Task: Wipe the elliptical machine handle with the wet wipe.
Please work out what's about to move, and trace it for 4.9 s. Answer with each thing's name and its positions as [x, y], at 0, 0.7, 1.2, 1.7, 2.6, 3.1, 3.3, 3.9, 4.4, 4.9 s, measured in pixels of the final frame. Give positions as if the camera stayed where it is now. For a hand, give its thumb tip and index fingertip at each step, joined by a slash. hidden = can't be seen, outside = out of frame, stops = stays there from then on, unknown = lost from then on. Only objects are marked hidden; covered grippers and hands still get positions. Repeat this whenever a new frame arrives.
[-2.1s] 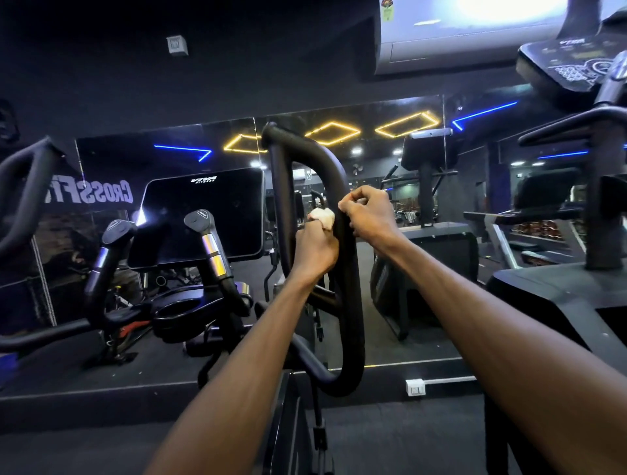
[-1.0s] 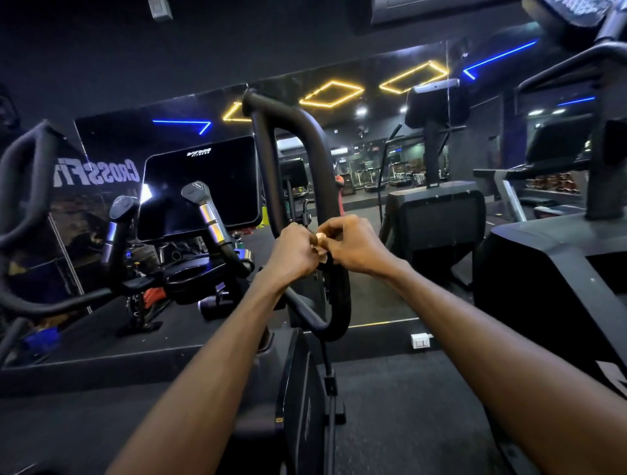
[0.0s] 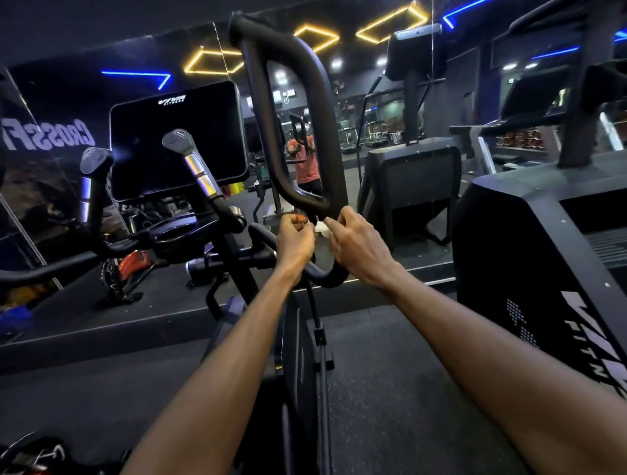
white wet wipe: [322, 229] [350, 235] [355, 227] [343, 199] [343, 175] [329, 146] [330, 141] [336, 108] [327, 73] [303, 39]
left hand: [310, 225]/[309, 220] [329, 229]/[330, 228] [325, 221]/[325, 206] [329, 201]/[326, 192] [316, 185]/[314, 171] [313, 177]/[314, 170] [308, 170]/[312, 167] [312, 146]/[311, 133] [312, 88]/[309, 73] [308, 49]/[300, 35]
right hand: [334, 238]/[331, 233] [356, 236]/[347, 233] [353, 239]/[350, 239] [342, 199]/[340, 204] [336, 184]/[344, 182] [325, 165]/[332, 165] [324, 156]/[333, 163] [326, 117]/[349, 112] [316, 82]/[327, 79] [300, 57]/[307, 49]

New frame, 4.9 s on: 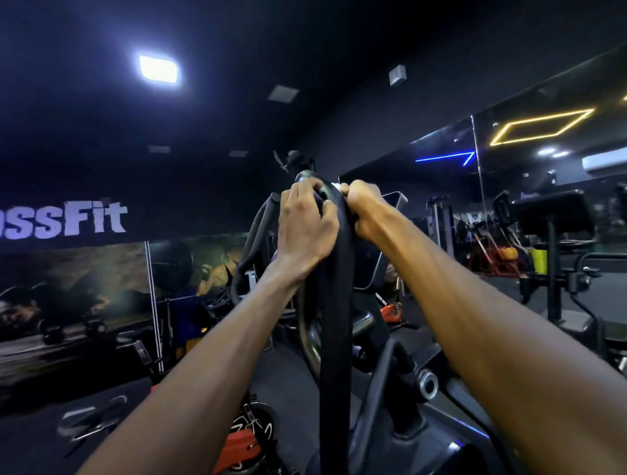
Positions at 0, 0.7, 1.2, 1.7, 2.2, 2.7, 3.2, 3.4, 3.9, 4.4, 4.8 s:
white wet wipe: [338, 187] [316, 171] [334, 201] [336, 224] [333, 222] [294, 233] [286, 214] [289, 232] [300, 192] [333, 244] [330, 240]
left hand: [324, 202]/[322, 188] [316, 199]/[317, 187] [303, 208]/[315, 201] [305, 219]/[323, 217] [314, 242]/[328, 245] [291, 235]/[293, 240] [282, 205]/[281, 210] [285, 210]/[283, 209] [299, 191]/[318, 212] [292, 195]/[333, 208] [292, 194]/[321, 201]
right hand: [344, 201]/[334, 198] [322, 175]/[309, 180] [337, 221]/[334, 199] [333, 240]/[343, 209] [321, 240]/[351, 211] [300, 268]/[303, 240] [284, 229]/[284, 222] [283, 218]/[289, 216] [301, 188]/[298, 182] [309, 195]/[321, 190] [309, 196]/[320, 190]

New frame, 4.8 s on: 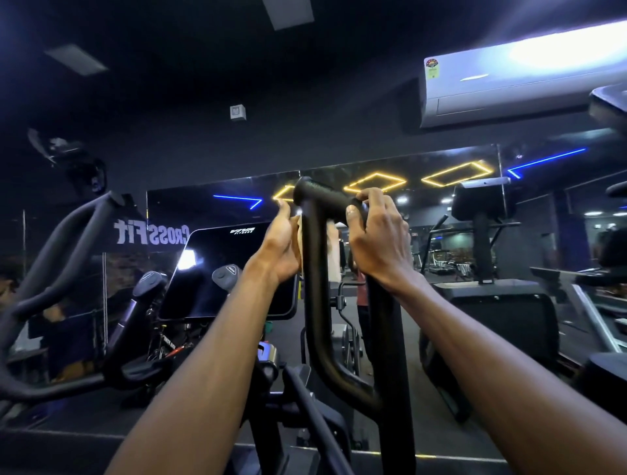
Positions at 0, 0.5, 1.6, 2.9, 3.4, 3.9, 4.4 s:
white wet wipe: [333, 255] [330, 258] [330, 317] [318, 394] [341, 366] [390, 431] [391, 438]
left hand: [282, 198]/[326, 212] [284, 196]/[329, 217] [298, 280]/[331, 293] [324, 390]/[341, 383] [357, 388]/[352, 371] [408, 464]/[401, 435] outside/[394, 438]
right hand: [353, 204]/[358, 200] [357, 208]/[359, 201] [368, 258]/[387, 220] [380, 323]/[404, 287] [381, 344]/[401, 306] [398, 385]/[393, 383] [417, 428]/[419, 422]

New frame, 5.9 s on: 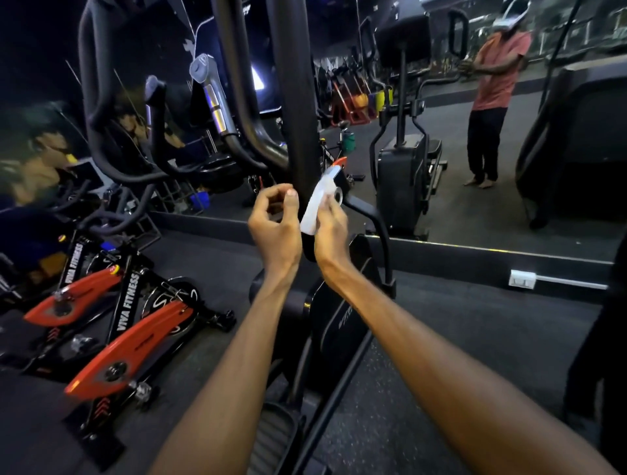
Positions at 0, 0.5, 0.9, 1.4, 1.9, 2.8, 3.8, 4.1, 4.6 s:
white wet wipe: [318, 201] [322, 239] [317, 252] [315, 258] [307, 247] [307, 219] [305, 172] stops
left hand: [290, 194]/[291, 188] [284, 195]/[282, 184] [277, 207]/[286, 201] [290, 222]/[288, 228] [292, 240]/[301, 233] [320, 232]/[327, 226] [312, 189]/[301, 186] [311, 181]/[300, 182] [313, 179]/[302, 180]
right hand: [321, 207]/[304, 213] [325, 234]/[307, 251] [323, 241]/[304, 244] [322, 235]/[303, 245] [312, 233]/[298, 235] [312, 210]/[298, 206] [314, 184]/[300, 171] [315, 175]/[304, 162] [313, 175]/[302, 164]

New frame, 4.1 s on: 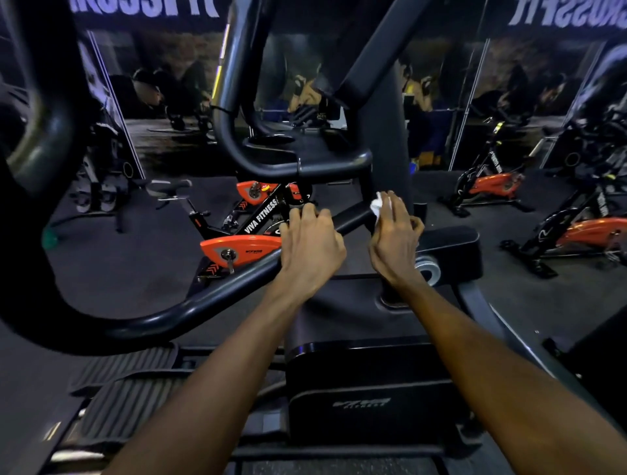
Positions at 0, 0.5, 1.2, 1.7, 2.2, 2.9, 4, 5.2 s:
white wet wipe: [376, 206] [383, 202] [358, 203] [314, 213] [191, 268] [84, 272] outside [60, 338]
left hand: [329, 230]/[324, 220] [338, 228]/[330, 219] [335, 231]/[325, 219] [287, 251]/[286, 241] [195, 325]/[200, 312] outside [6, 248]/[6, 229] [59, 342]/[53, 345]
right hand: [385, 224]/[384, 195] [391, 221]/[390, 196] [360, 205]/[357, 214] [317, 223]/[313, 232] [199, 264]/[210, 290] [87, 257]/[36, 280] outside outside/[43, 233]

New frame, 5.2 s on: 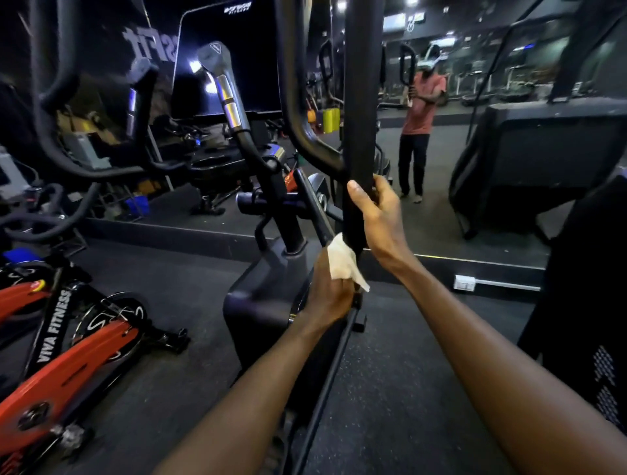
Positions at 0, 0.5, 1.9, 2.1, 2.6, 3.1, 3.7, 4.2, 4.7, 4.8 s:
white wet wipe: [344, 262] [345, 269] [324, 221] [323, 222] [324, 207] [315, 190] [292, 191] [275, 191] [265, 143] [262, 124]
left hand: [351, 257]/[357, 252] [346, 273]/[347, 240] [322, 236]/[331, 209] [319, 236]/[329, 209] [315, 222]/[316, 190] [312, 200]/[307, 173] [295, 195]/[301, 189] [279, 199]/[287, 195] [236, 153]/[242, 147] [229, 140]/[235, 133]
right hand: [350, 181]/[349, 181] [351, 196]/[351, 198] [302, 232]/[306, 225] [314, 221]/[319, 214] [311, 209]/[316, 209] [306, 200]/[309, 203] [307, 197]/[312, 201] [286, 187]/[284, 189] [284, 140]/[276, 134] [281, 125]/[272, 119]

